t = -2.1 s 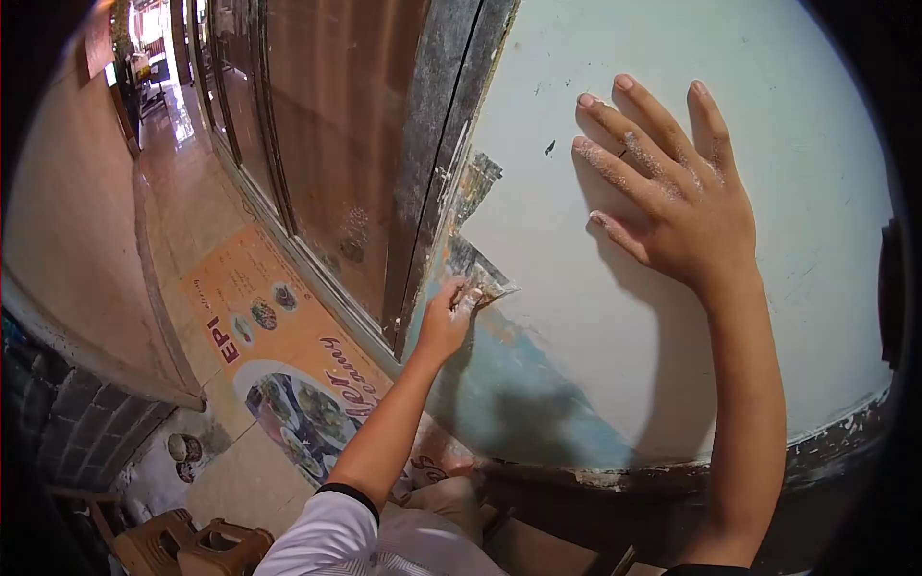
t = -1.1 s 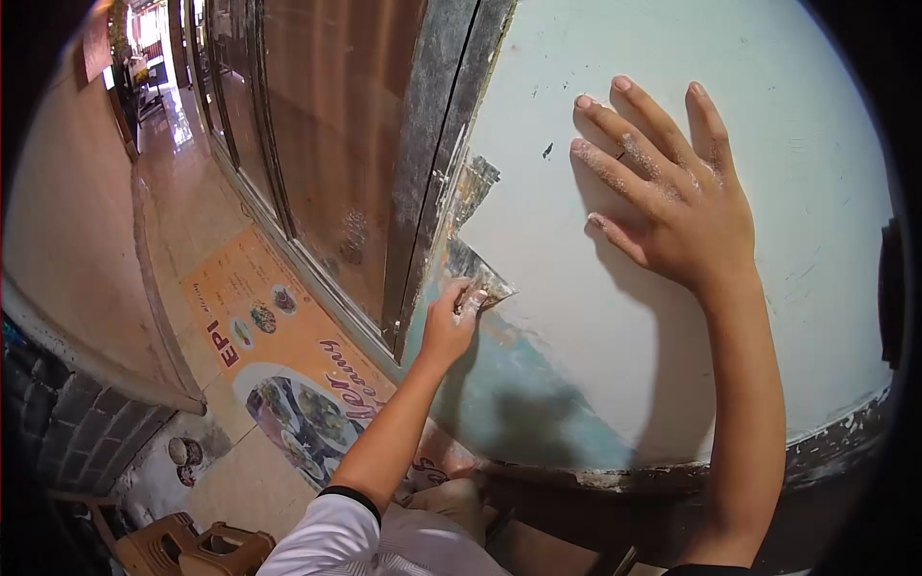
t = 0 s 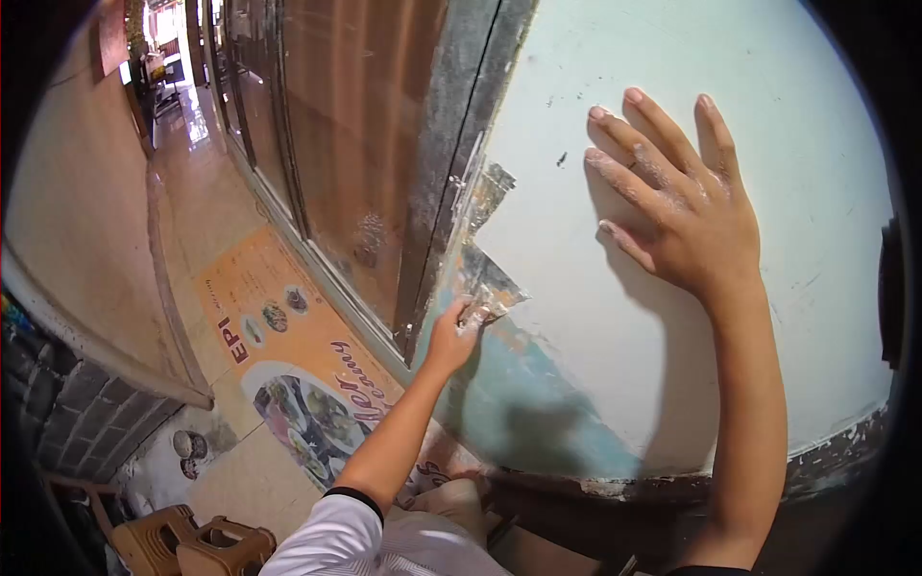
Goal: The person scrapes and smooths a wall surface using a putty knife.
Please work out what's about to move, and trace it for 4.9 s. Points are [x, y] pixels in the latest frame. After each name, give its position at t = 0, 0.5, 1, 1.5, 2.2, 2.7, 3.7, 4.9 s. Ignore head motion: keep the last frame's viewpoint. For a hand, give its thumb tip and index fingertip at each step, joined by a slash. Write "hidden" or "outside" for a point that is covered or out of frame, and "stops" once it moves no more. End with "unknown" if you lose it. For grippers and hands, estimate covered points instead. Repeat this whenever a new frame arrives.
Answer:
metal putty knife: [477, 310] [480, 311] [483, 309] [499, 302] [500, 301] [497, 304] [479, 314] [478, 314]
left hand: [481, 310]/[473, 300] [482, 315]/[473, 307] [492, 312]/[482, 301] [503, 308]/[492, 297] [505, 306]/[496, 297] [502, 309]/[492, 302] [483, 319]/[475, 309] [482, 315]/[477, 307]

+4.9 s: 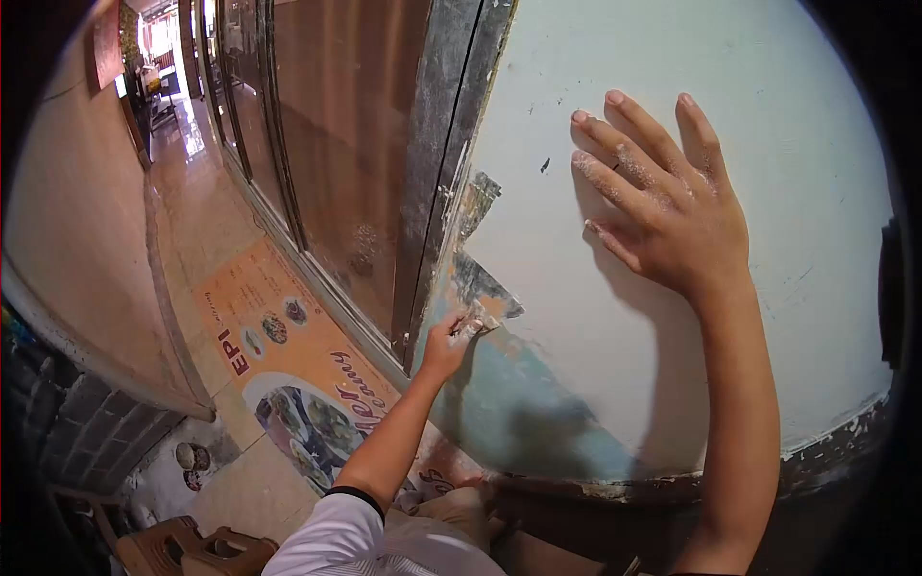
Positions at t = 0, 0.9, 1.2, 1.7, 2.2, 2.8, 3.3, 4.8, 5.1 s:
metal putty knife: [473, 321] [482, 317] [485, 316] [495, 313] [494, 314] [496, 315] [495, 313] [481, 298] [478, 292]
left hand: [476, 322]/[471, 315] [486, 320]/[479, 312] [491, 322]/[482, 312] [496, 316]/[488, 307] [500, 317]/[491, 311] [499, 313]/[491, 312] [502, 314]/[493, 312] [487, 301]/[479, 307] [484, 291]/[472, 299]

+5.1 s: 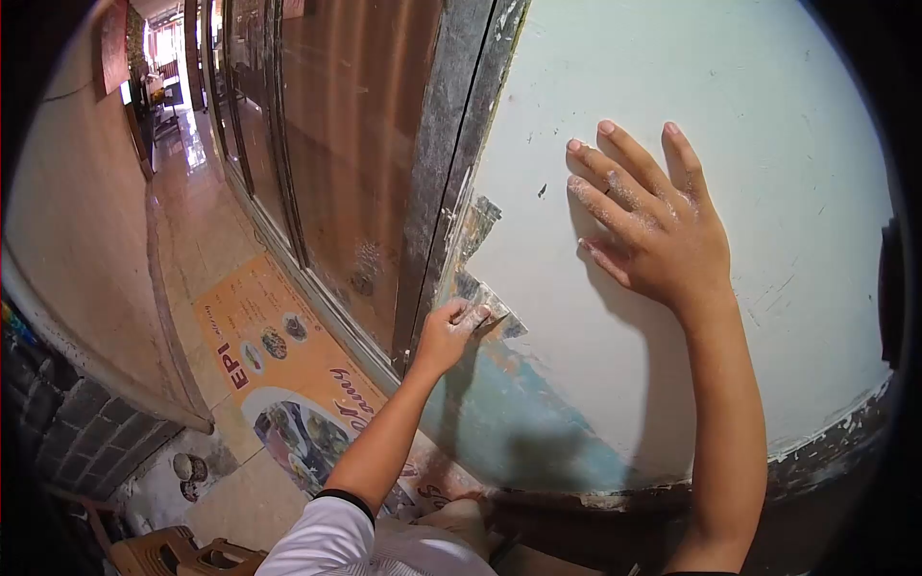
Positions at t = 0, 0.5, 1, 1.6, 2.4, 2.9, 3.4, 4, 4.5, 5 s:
metal putty knife: [478, 310] [474, 305] [467, 301] [468, 297] [455, 291] [461, 282] [457, 283] [452, 269] stops
left hand: [484, 308]/[473, 316] [477, 303]/[470, 311] [473, 299]/[464, 309] [472, 298]/[466, 306] [461, 286]/[453, 299] [464, 280]/[457, 292] [461, 282]/[453, 290] [455, 272]/[440, 266] stops

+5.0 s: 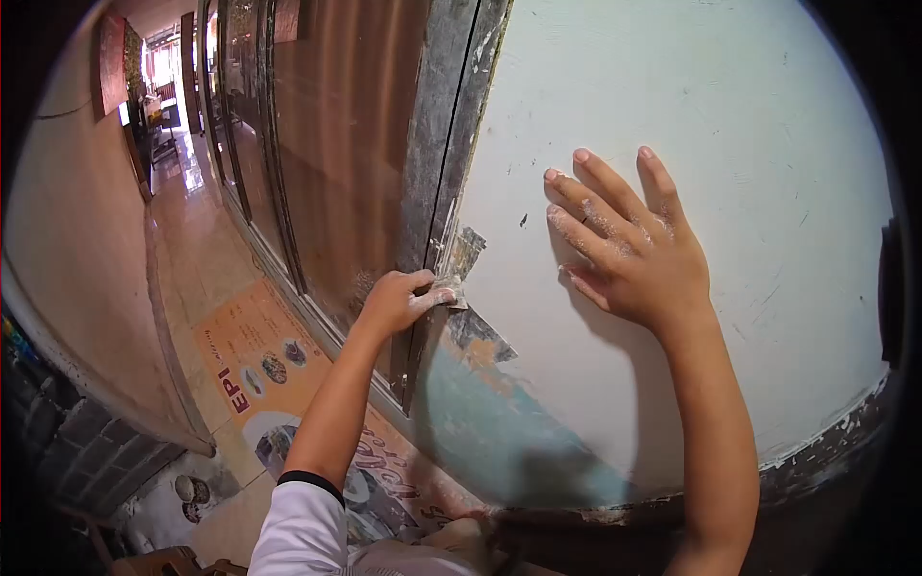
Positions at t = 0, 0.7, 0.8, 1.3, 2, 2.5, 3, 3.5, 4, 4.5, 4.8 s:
metal putty knife: [442, 292] [472, 287] [474, 296] [482, 294] [494, 284] [509, 280] [506, 282] [497, 296] [494, 315] [496, 319] [507, 303]
left hand: [445, 294]/[432, 288] [473, 280]/[460, 292] [476, 288]/[465, 302] [482, 282]/[469, 301] [490, 318]/[494, 271] [505, 316]/[515, 268] [494, 323]/[510, 276] [484, 329]/[500, 287] [489, 344]/[499, 310] [486, 349]/[500, 322] [491, 338]/[505, 311]
right hand: [577, 262]/[570, 224] [581, 265]/[563, 218] [576, 261]/[572, 223] [575, 259]/[570, 218] [752, 275]/[761, 232] [765, 291]/[773, 252] [700, 290]/[697, 228] [644, 291]/[629, 230] stops

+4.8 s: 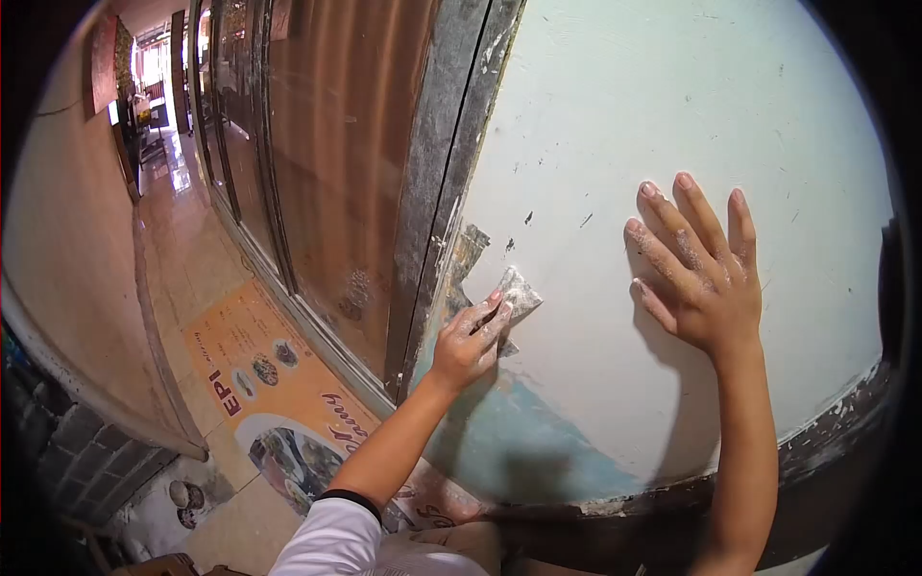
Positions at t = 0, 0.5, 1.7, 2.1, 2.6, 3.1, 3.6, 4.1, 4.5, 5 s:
metal putty knife: [509, 300] [509, 314] [522, 324] [527, 320] [523, 332] [521, 336] [510, 330] [493, 319] [492, 322] [506, 307]
left hand: [492, 334]/[508, 307] [496, 340]/[512, 320] [507, 351]/[522, 332] [510, 349]/[528, 329] [508, 360]/[525, 338] [507, 361]/[524, 345] [500, 354]/[515, 336] [479, 341]/[492, 326] [486, 345]/[493, 328] [491, 336]/[502, 318]
right hand: [645, 283]/[636, 226] [645, 283]/[637, 225] [647, 282]/[639, 226] [648, 280]/[640, 227] [647, 282]/[644, 228] [649, 277]/[648, 232] stops

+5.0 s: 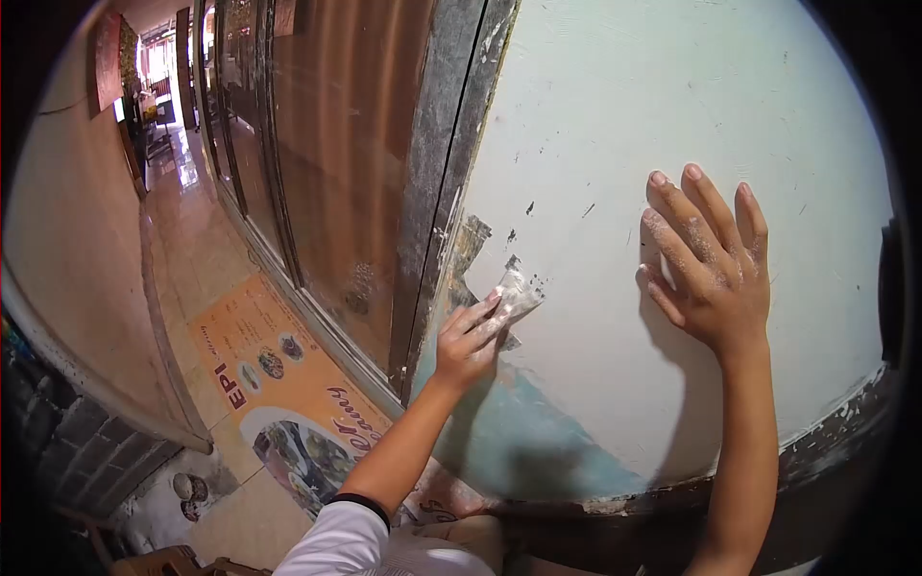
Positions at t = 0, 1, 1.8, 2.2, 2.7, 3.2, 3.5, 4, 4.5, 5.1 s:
metal putty knife: [509, 300] [468, 309] [467, 298] [469, 297] [484, 276] [514, 241] [499, 269] [519, 261] [539, 245] [549, 258]
left hand: [494, 329]/[504, 311] [464, 330]/[467, 319] [458, 317]/[467, 305] [465, 319]/[468, 306] [472, 303]/[479, 289] [498, 270]/[505, 255] [494, 297]/[500, 280] [508, 298]/[515, 277] [524, 280]/[535, 260] [529, 293]/[544, 272]

